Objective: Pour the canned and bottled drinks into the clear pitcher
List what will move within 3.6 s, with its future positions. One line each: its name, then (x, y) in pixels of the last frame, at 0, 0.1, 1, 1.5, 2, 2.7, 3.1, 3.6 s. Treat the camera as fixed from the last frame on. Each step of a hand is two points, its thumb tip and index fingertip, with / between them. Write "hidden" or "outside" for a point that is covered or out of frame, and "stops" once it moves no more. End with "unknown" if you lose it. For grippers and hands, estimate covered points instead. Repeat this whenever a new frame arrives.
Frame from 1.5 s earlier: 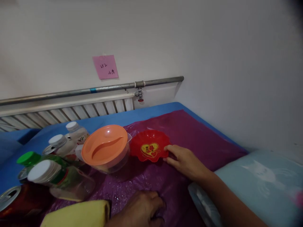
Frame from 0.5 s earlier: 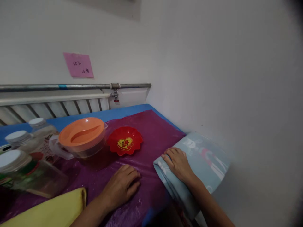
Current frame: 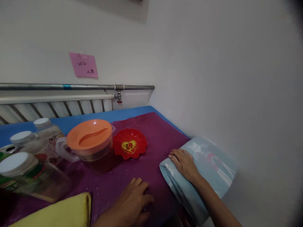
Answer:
clear bottle with red and green label: (40, 180) (40, 180) (40, 180) (40, 180) (40, 180) (40, 180) (64, 187) (100, 198)
white bottle cap: (15, 163) (15, 163) (15, 163) (15, 163) (15, 163) (15, 163) (27, 176) (53, 202)
left hand: (148, 216)/(153, 205) (148, 216)/(153, 207) (133, 165)/(132, 171) (130, 159)/(124, 171) unknown
right hand: (170, 155)/(169, 155) (170, 154)/(168, 155) (172, 157)/(167, 155) (165, 164)/(158, 160) (244, 161)/(182, 165) (180, 143)/(165, 159) (173, 158)/(158, 165) (131, 217)/(128, 175)

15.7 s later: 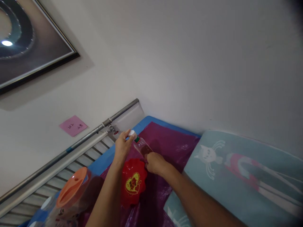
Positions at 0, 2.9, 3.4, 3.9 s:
clear bottle with red and green label: (143, 148) (137, 130) (132, 133) (132, 133)
white bottle cap: (132, 134) (135, 118) (129, 120) (129, 120)
right hand: (146, 164)/(146, 164) (145, 146)/(147, 141) (143, 148)/(143, 143) (141, 152)/(140, 150)

